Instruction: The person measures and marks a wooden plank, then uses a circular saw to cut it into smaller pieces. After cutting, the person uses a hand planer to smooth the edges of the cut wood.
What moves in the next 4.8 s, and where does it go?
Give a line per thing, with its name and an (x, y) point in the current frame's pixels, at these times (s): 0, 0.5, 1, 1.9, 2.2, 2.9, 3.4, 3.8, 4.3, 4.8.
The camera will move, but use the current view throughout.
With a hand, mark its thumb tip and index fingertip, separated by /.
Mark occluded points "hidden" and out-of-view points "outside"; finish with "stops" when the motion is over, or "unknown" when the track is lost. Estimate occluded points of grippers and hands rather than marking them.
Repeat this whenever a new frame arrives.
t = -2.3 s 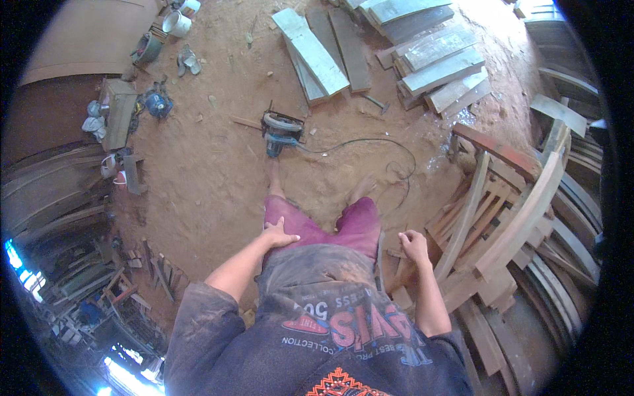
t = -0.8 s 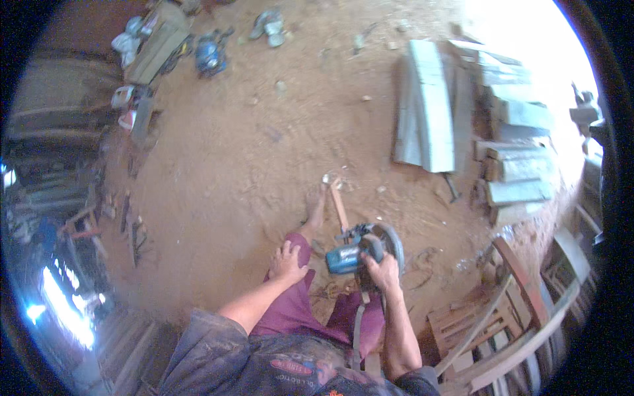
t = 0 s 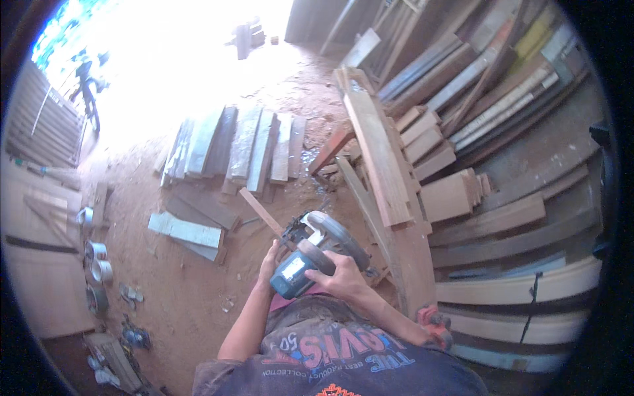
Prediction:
blue circular saw with wooden guide fence: (313, 249) (349, 253) (406, 251) (400, 245) (398, 248) (398, 246) (397, 244) (392, 248) (392, 245) (361, 263)
left hand: (277, 238)/(294, 242) (322, 227)/(316, 219) (370, 233)/(359, 223) (365, 234)/(374, 227) (364, 236)/(363, 228) (367, 228)/(359, 226) (368, 234)/(363, 221) (357, 236)/(353, 232) (356, 237)/(360, 239) (330, 251)/(322, 242)
right hand: (307, 274)/(316, 257) (339, 277)/(352, 270) (404, 268)/(407, 265) (393, 265)/(397, 260) (394, 264)/(398, 261) (392, 265)/(397, 262) (389, 269)/(392, 265) (389, 267)/(393, 263) (388, 266)/(392, 262) (368, 273)/(370, 270)

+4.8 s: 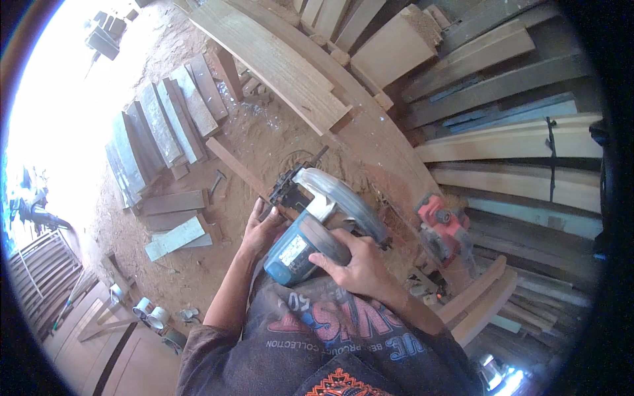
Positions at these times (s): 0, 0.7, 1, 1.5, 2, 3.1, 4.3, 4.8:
blue circular saw with wooden guide fence: (317, 216) (316, 220) (335, 195) (340, 179) (338, 188) (299, 237) (333, 191) (332, 190)
left hand: (276, 208)/(268, 192) (277, 204)/(275, 193) (292, 177)/(293, 164) (294, 165)/(294, 152) (292, 173)/(290, 166) (261, 218)/(260, 211) (286, 172)/(276, 155) (284, 169)/(280, 154)
right hand: (314, 259)/(323, 241) (309, 269)/(319, 253) (330, 241)/(342, 225) (336, 225)/(346, 213) (332, 237)/(345, 225) (290, 286)/(302, 270) (328, 249)/(339, 228) (326, 248)/(337, 228)

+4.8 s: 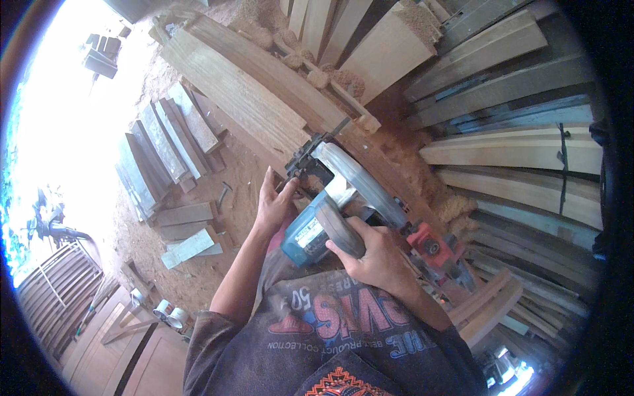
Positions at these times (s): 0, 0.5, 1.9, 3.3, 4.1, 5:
blue circular saw with wooden guide fence: (336, 198) (334, 200) (332, 208) (333, 214) (336, 200) (333, 201)
left hand: (294, 180)/(289, 167) (289, 181)/(288, 168) (286, 191)/(281, 177) (285, 192)/(279, 173) (290, 181)/(283, 164) (292, 180)/(282, 164)
right hand: (332, 247)/(340, 231) (331, 246)/(340, 230) (324, 249)/(333, 235) (324, 261)/(334, 246) (332, 246)/(340, 234) (328, 249)/(338, 235)

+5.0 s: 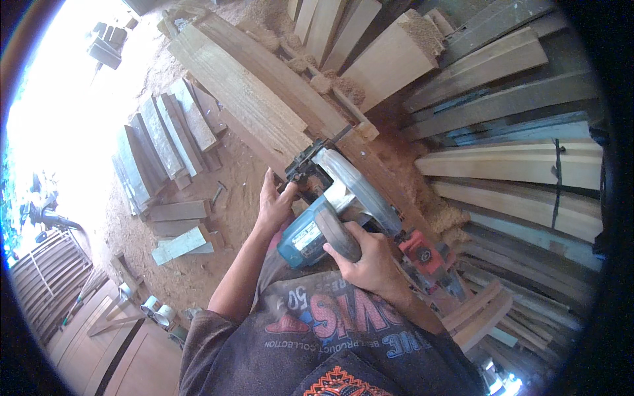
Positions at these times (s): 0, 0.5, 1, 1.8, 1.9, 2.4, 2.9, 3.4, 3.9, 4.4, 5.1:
blue circular saw with wooden guide fence: (334, 203) (334, 204) (331, 201) (335, 190) (335, 190) (335, 190) (335, 193) (335, 198) (333, 198) (332, 192) (330, 187)
left hand: (293, 181)/(284, 165) (291, 181)/(285, 166) (289, 181)/(266, 169) (312, 169)/(297, 167) (302, 174)/(302, 161) (313, 167)/(297, 177) (310, 171)/(296, 161) (290, 166)/(272, 156) (290, 164)/(288, 156) (288, 159)/(289, 153) (289, 157)/(288, 149)
right hand: (329, 249)/(338, 235) (328, 248)/(337, 235) (327, 246)/(337, 231) (331, 235)/(340, 216) (332, 235)/(339, 216) (334, 231)/(340, 212) (328, 236)/(336, 215) (340, 227)/(342, 235) (331, 230)/(342, 236) (334, 221)/(342, 231) (328, 218)/(336, 221)

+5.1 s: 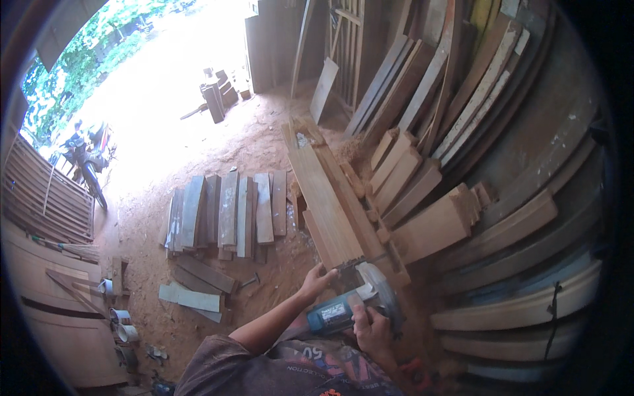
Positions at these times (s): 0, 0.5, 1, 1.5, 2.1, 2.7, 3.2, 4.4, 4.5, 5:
blue circular saw with wooden guide fence: (358, 297) (359, 295) (359, 294) (358, 292) (357, 295) (357, 296) (356, 294) (354, 286) stops
left hand: (336, 270)/(336, 266) (336, 268)/(336, 264) (336, 267)/(336, 263) (335, 265)/(335, 262) (334, 266)/(334, 264) (333, 266)/(333, 264) (333, 265)/(332, 263) (330, 259)/(329, 256) (330, 258)/(329, 255) (328, 256)/(326, 250)
right hand: (355, 308)/(356, 317) (356, 307)/(356, 316) (357, 305)/(356, 314) (355, 304)/(356, 313) (354, 307)/(356, 315) (352, 307)/(357, 317) (352, 307)/(356, 317) (349, 298)/(354, 307) (348, 296)/(355, 306) (347, 292)/(354, 304)

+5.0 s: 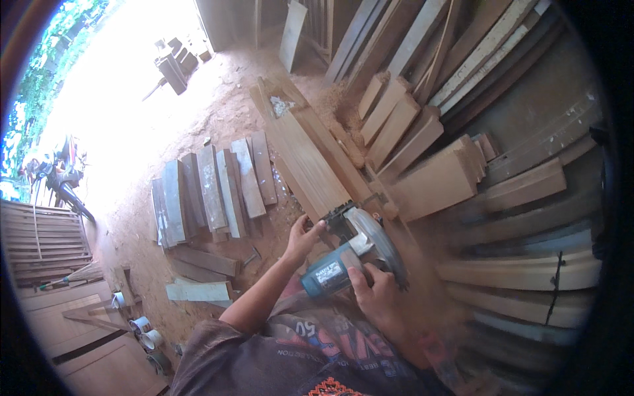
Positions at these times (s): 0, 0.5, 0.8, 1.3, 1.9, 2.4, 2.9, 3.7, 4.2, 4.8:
blue circular saw with wooden guide fence: (354, 248) (355, 243) (359, 239) (361, 239) (346, 237) (337, 221) (339, 226) stops
left hand: (322, 222)/(319, 214) (324, 220)/(317, 208) (327, 215)/(323, 206) (328, 215)/(324, 212) (318, 211)/(314, 208) (309, 199)/(308, 197) (308, 198)/(306, 197) (310, 197)/(302, 193) stops
right hand: (350, 269)/(358, 275) (355, 261)/(358, 270) (361, 253)/(359, 267) (361, 254)/(360, 268) (346, 254)/(350, 262) (332, 239)/(340, 248) (331, 241)/(341, 251) (335, 243)/(344, 251) (335, 244)/(344, 251) (338, 249)/(347, 255)

